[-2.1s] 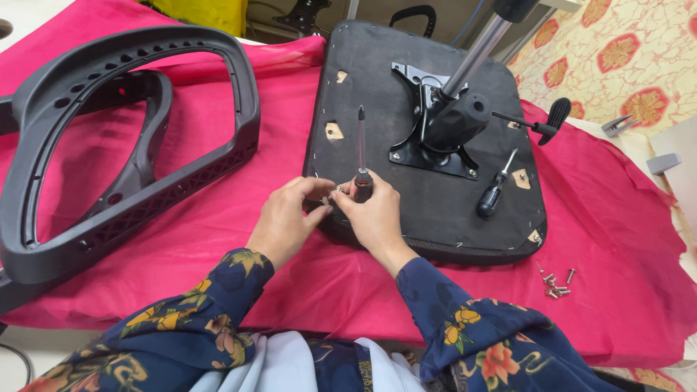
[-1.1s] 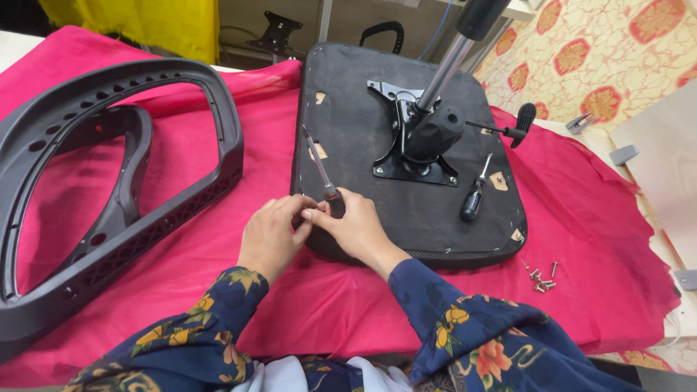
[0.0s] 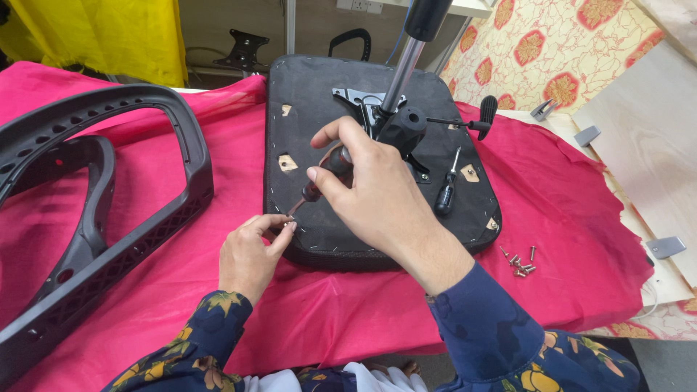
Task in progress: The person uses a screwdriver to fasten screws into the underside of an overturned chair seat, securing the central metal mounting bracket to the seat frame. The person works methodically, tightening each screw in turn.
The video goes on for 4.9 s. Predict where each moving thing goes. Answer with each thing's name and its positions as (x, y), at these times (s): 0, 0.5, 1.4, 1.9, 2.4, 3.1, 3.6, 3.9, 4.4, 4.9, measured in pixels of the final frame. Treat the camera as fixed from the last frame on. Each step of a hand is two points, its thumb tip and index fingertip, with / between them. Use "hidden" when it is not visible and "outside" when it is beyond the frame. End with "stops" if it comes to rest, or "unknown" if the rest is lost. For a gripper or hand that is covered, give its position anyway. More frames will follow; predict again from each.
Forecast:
red-handled screwdriver: (319, 183) (307, 190) (294, 182) (291, 187) (282, 188) (286, 184) (285, 181) (285, 186) (279, 185) (295, 183)
right hand: (314, 173)/(320, 148) (303, 176)/(309, 155) (285, 158)/(292, 137) (286, 151)/(276, 122) (278, 158)/(262, 122) (293, 140)/(271, 108) (290, 131)/(269, 106) (285, 147)/(271, 122) (279, 144)/(260, 126) (296, 145)/(282, 125)

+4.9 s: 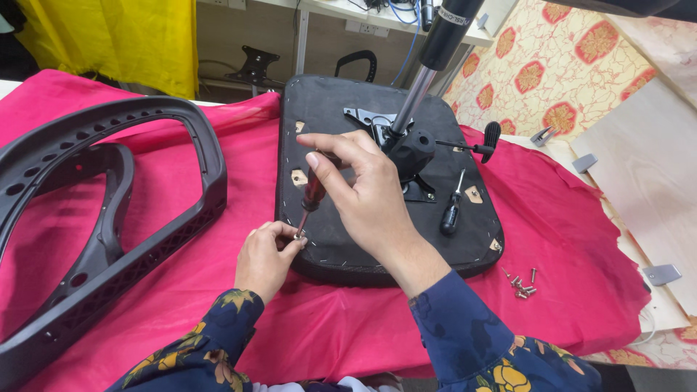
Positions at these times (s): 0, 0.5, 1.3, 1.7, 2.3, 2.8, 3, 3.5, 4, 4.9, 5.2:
right hand: (317, 158)/(303, 139) (314, 162)/(301, 137) (312, 168)/(299, 142) (316, 170)/(300, 148) (308, 176)/(294, 152) (308, 178)/(292, 152) (314, 172)/(301, 144) (305, 174)/(292, 145) (309, 176)/(295, 151) (310, 171)/(293, 149) (320, 173)/(302, 145)

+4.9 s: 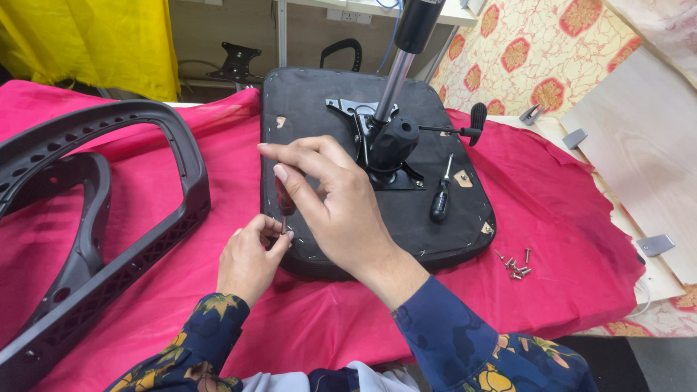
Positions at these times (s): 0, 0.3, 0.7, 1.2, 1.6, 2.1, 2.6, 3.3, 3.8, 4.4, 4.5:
left hand: (291, 235)/(278, 235) (288, 238)/(279, 232) (290, 240)/(287, 234) (285, 239)/(291, 228) (295, 236)/(278, 212) (283, 244)/(281, 216) (286, 237)/(276, 219) (298, 240)/(280, 210) (291, 237)/(279, 221) (293, 237)/(285, 227) (293, 236)/(285, 227)
right hand: (283, 171)/(264, 148) (292, 173)/(271, 144) (298, 164)/(284, 144) (292, 162)/(275, 132) (292, 171)/(278, 141) (291, 171)/(274, 134) (311, 164)/(296, 124) (291, 170)/(273, 150) (301, 168)/(285, 140) (300, 166)/(283, 138) (296, 168)/(277, 142)

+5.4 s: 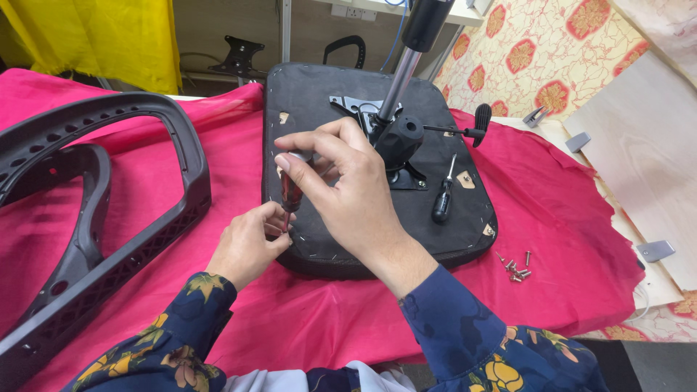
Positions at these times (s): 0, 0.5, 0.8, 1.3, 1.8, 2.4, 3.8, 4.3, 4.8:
red-handled screwdriver: (291, 194) (296, 194) (298, 195) (296, 192) (297, 186) (305, 187) (295, 190) (298, 201) (293, 204)
right hand: (285, 161)/(282, 143) (292, 170)/(289, 132) (297, 166)/(286, 140) (298, 162)/(300, 147) (306, 155)/(296, 130) (319, 149)/(305, 131) (316, 151)/(300, 133) (294, 160)/(307, 156) (291, 170)/(316, 163)

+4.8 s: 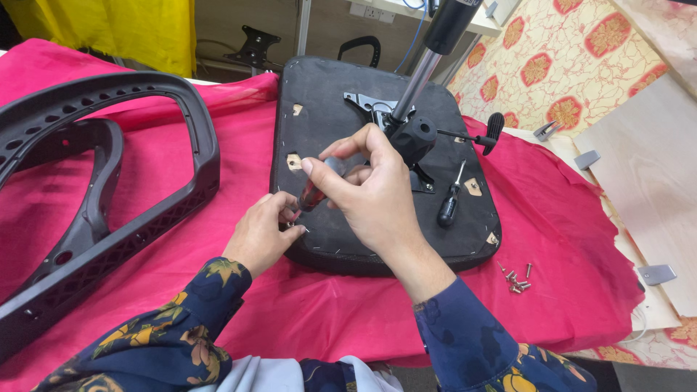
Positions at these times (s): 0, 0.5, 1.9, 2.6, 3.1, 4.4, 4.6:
left hand: (300, 229)/(294, 206) (301, 228)/(295, 206) (293, 233)/(287, 222) stops
right hand: (311, 162)/(336, 157) (311, 161)/(324, 146) (316, 154)/(318, 143) (307, 161)/(332, 157) (319, 149)/(320, 139) (314, 157)/(323, 145) (318, 152)/(328, 143)

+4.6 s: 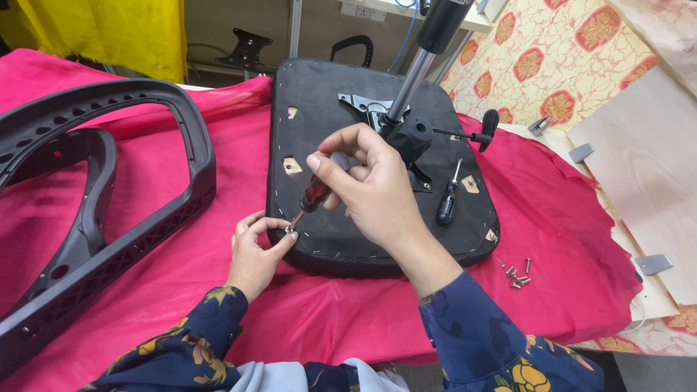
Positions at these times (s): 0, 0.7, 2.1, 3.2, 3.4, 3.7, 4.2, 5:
left hand: (293, 237)/(286, 227) (293, 236)/(286, 225) (292, 236)/(285, 225) (302, 246)/(289, 213) (302, 245)/(283, 206) (302, 246)/(277, 203) stops
right hand: (316, 158)/(326, 148) (322, 156)/(320, 149) (330, 160)/(324, 149) (322, 165)/(332, 158) (336, 156)/(327, 140) (326, 168)/(339, 162) (321, 168)/(326, 156) (329, 166)/(339, 159)

